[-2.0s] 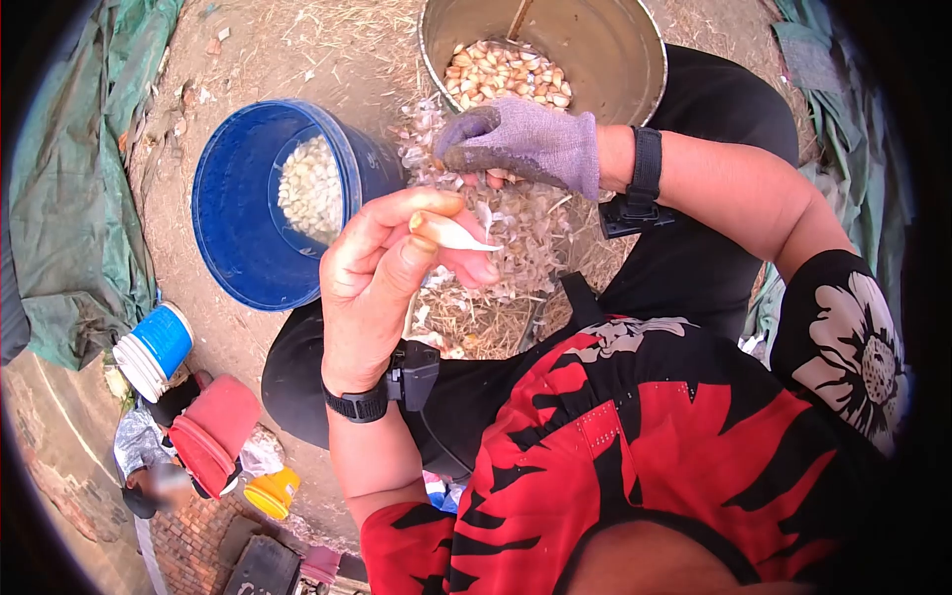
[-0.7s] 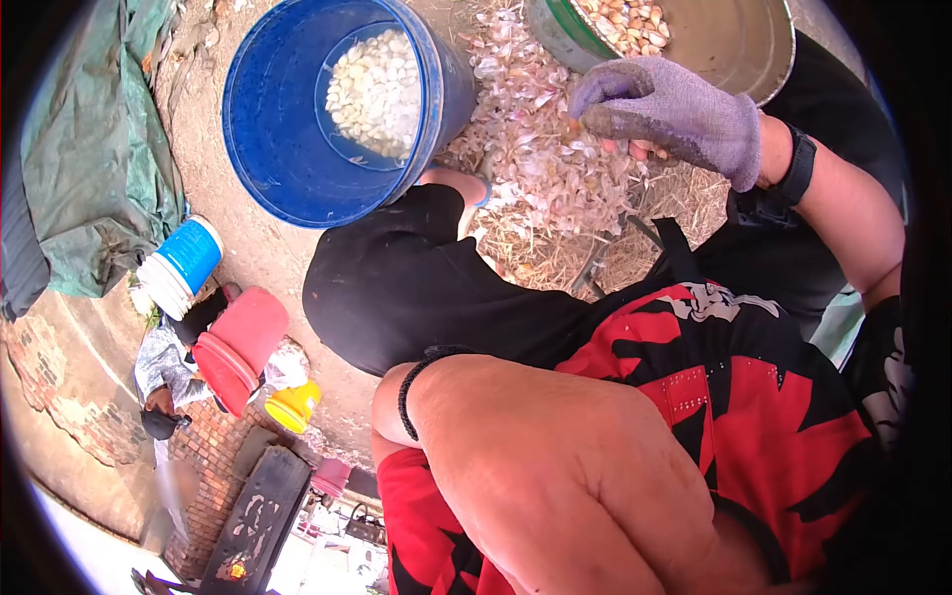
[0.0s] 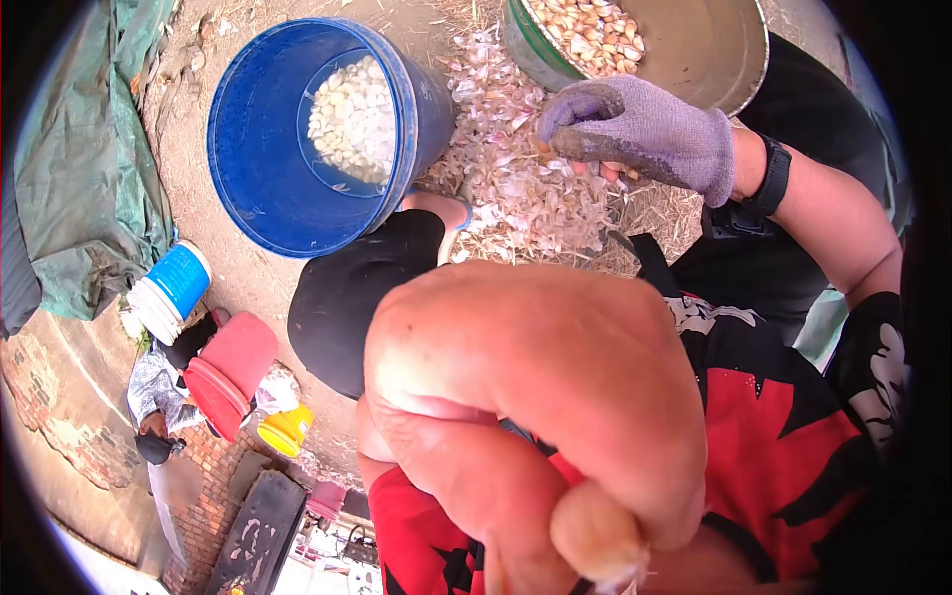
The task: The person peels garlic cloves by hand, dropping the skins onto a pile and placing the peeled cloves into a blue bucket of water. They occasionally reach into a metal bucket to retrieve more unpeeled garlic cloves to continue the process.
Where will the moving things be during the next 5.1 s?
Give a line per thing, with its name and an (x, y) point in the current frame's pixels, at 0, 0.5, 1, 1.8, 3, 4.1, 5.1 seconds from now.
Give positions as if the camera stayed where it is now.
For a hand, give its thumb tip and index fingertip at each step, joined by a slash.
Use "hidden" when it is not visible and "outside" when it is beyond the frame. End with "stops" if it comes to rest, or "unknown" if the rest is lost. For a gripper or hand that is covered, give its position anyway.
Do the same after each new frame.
long garlic clove: (598, 534) (539, 120) (552, 113) (494, 101) (528, 99) hidden hidden
garlic clove: hidden hidden hidden hidden hidden (545, 119) (524, 117)
handful of unpeeled garlic cloves: (620, 168) (658, 122) (640, 133) hidden (633, 127) (612, 137) (615, 147)
left hand: (479, 591)/(652, 561) (538, 121)/(522, 89) (545, 137)/(533, 114) (482, 105)/(457, 85) (514, 109)/(521, 93) (533, 127)/(536, 106) (516, 114)/(520, 98)
right hand: (557, 146)/(550, 148) (617, 83)/(574, 96) (596, 102)/(557, 108) (571, 108)/(552, 112) (613, 96)/(564, 111) (583, 141)/(542, 139) (563, 126)/(540, 124)

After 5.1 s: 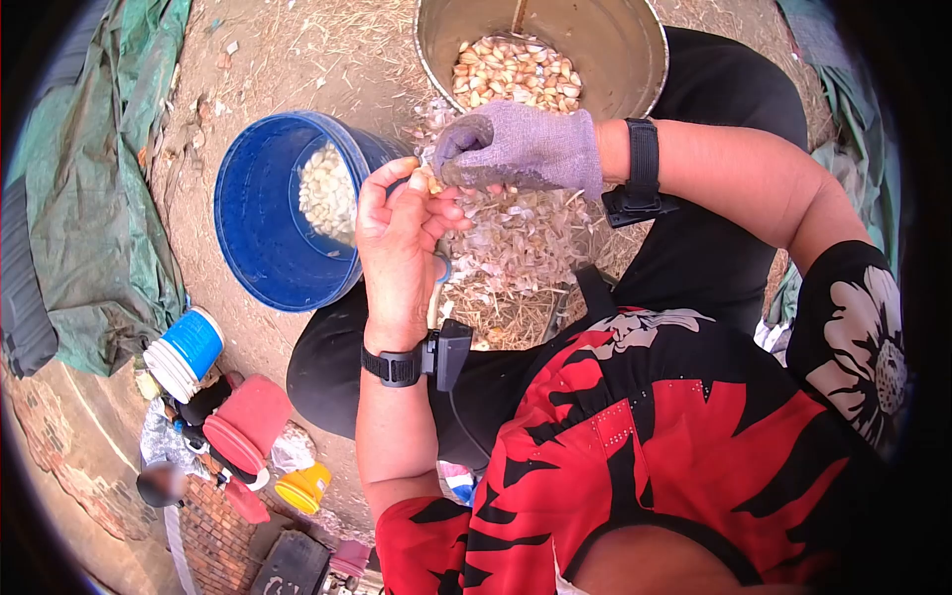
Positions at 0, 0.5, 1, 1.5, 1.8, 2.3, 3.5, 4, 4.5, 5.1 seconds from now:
garlic clove: (425, 180) (410, 177) (425, 178) (440, 185) (424, 185) (414, 181) (312, 182) hidden hidden hidden
garlic clove: hidden hidden hidden hidden hidden hidden hidden (497, 171) (501, 187) (427, 171)
handful of unpeeled garlic cloves: (503, 186) (503, 183) (504, 179) (506, 181) (508, 176) (508, 176) (502, 166) (487, 179) stops
left hand: (416, 180)/(422, 166) (413, 181)/(413, 170) (425, 189)/(423, 173) (445, 197)/(428, 169) (423, 192)/(416, 176) (408, 187)/(404, 179) (305, 185)/(314, 166) (497, 191)/(478, 160) (508, 203)/(491, 185) (441, 187)/(432, 161)
right hand: (450, 181)/(444, 182) (449, 166)/(450, 178) (444, 166)/(437, 177) (454, 164)/(451, 184) (451, 162)/(447, 176) (451, 163)/(442, 180) (471, 162)/(442, 176) (469, 199)/(440, 181) (465, 178)/(445, 175) (461, 153)/(444, 173)

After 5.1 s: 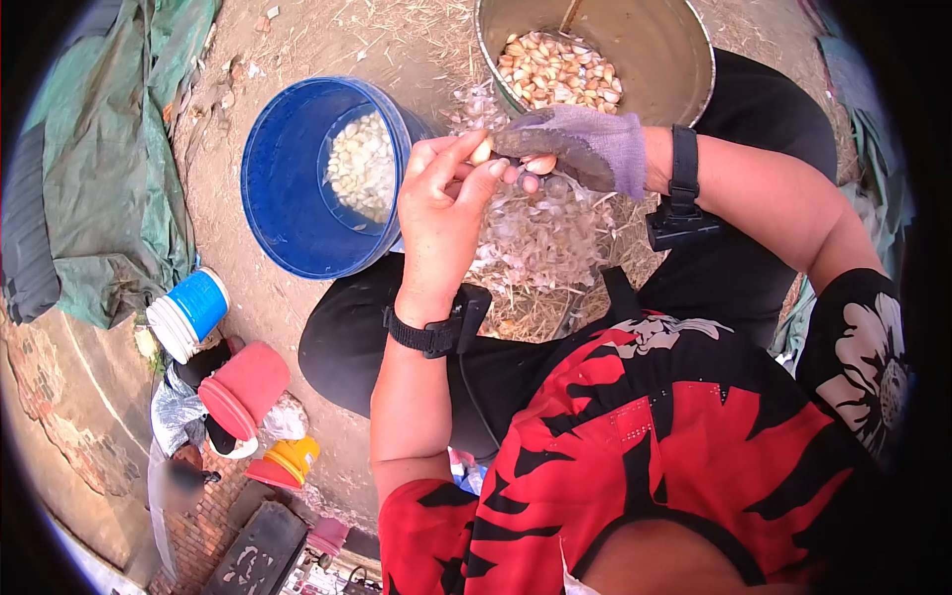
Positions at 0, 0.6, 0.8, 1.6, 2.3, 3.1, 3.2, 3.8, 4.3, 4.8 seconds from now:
garlic clove: hidden hidden hidden hidden hidden hidden hidden hidden (521, 147) (480, 145)
left hand: (493, 168)/(486, 141) (491, 169)/(489, 140) (490, 171)/(490, 143) (462, 158)/(459, 127) (490, 173)/(490, 151) (460, 153)/(460, 132) (467, 159)/(467, 137) (463, 145)/(491, 151) (421, 155)/(402, 135) (484, 161)/(480, 143)
right hand: (518, 137)/(497, 155) (527, 140)/(512, 159) (524, 147)/(507, 161) (507, 159)/(510, 172) (512, 146)/(510, 163) (526, 144)/(500, 159) (520, 148)/(500, 166) (503, 163)/(485, 163) (514, 101)/(484, 134) (518, 124)/(497, 154)

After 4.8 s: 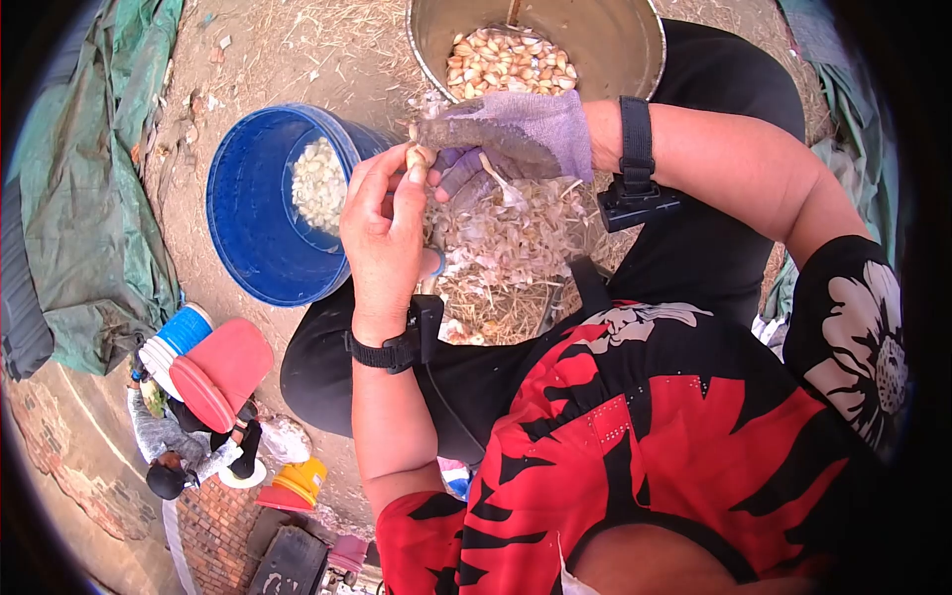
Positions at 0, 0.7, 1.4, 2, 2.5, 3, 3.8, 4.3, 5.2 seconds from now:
garlic clove: (418, 158) (402, 163) (436, 176) (415, 175) (431, 180) (413, 175) (417, 166) (425, 161) (426, 163)
garlic clove: hidden (457, 155) hidden hidden hidden hidden (479, 162) (483, 157) hidden
left hand: (423, 174)/(419, 156) (410, 174)/(405, 146) (439, 191)/(433, 167) (415, 186)/(402, 170) (434, 193)/(426, 174) (407, 177)/(399, 159) (415, 180)/(401, 162) (428, 185)/(416, 173) (431, 178)/(415, 171)
right hand: (446, 133)/(432, 166) (459, 134)/(439, 156) (448, 163)/(455, 181) (439, 162)/(436, 179) (448, 162)/(450, 181) (441, 155)/(442, 176) (448, 153)/(436, 177) (451, 146)/(443, 170) (445, 144)/(442, 164)

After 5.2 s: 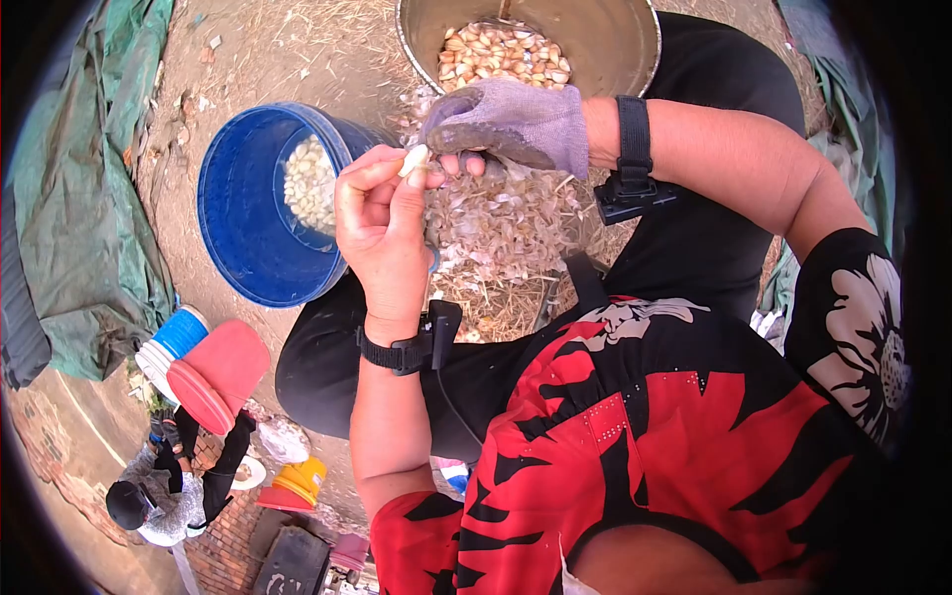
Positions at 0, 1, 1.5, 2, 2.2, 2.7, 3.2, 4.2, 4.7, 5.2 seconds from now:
garlic clove: (415, 159) (365, 171) (411, 181) hidden hidden hidden hidden hidden hidden hidden
garlic clove: hidden (478, 147) (464, 160) (453, 171) (445, 178) hidden hidden hidden hidden hidden
left hand: (420, 174)/(403, 167) (340, 175)/(363, 150) (380, 170)/(389, 150) (289, 222)/(250, 212) (335, 223)/(312, 205) (382, 294)/(380, 271) (475, 453)/(472, 435) unknown
right hand: (434, 139)/(432, 159) (435, 142)/(429, 163) (412, 160)/(411, 171) (418, 147)/(452, 164) (407, 156)/(440, 172) (425, 209)/(432, 222) (492, 196)/(497, 211) (522, 179)/(523, 189) (506, 191)/(512, 198) (503, 197)/(505, 200)

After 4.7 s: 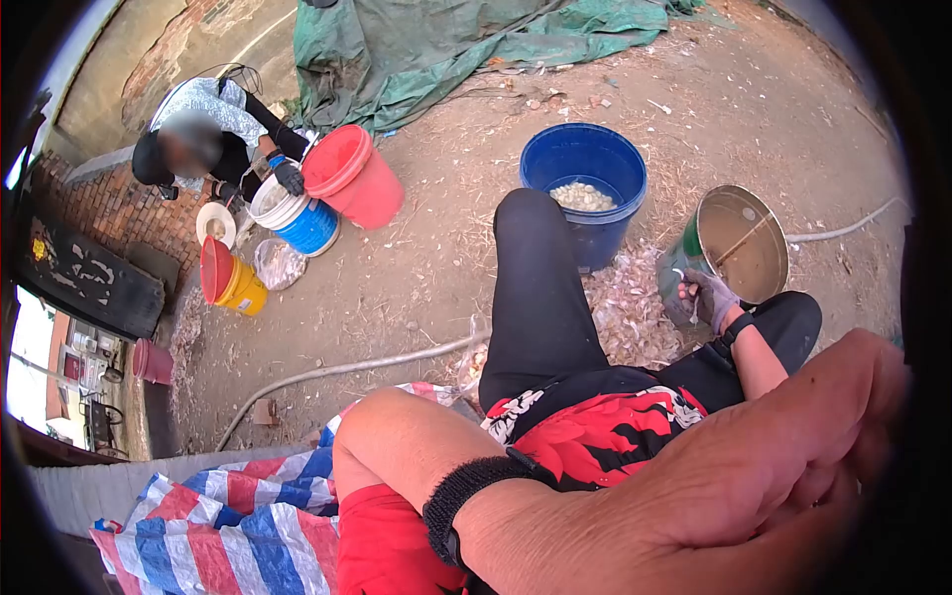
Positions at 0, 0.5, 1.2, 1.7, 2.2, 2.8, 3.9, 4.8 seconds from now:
right hand: (688, 270)/(684, 278) (686, 270)/(680, 278) (702, 274)/(698, 281) (696, 264)/(687, 266) (683, 273)/(668, 274) (678, 260)/(661, 253) (685, 264)/(672, 260) (677, 270)/(667, 274)

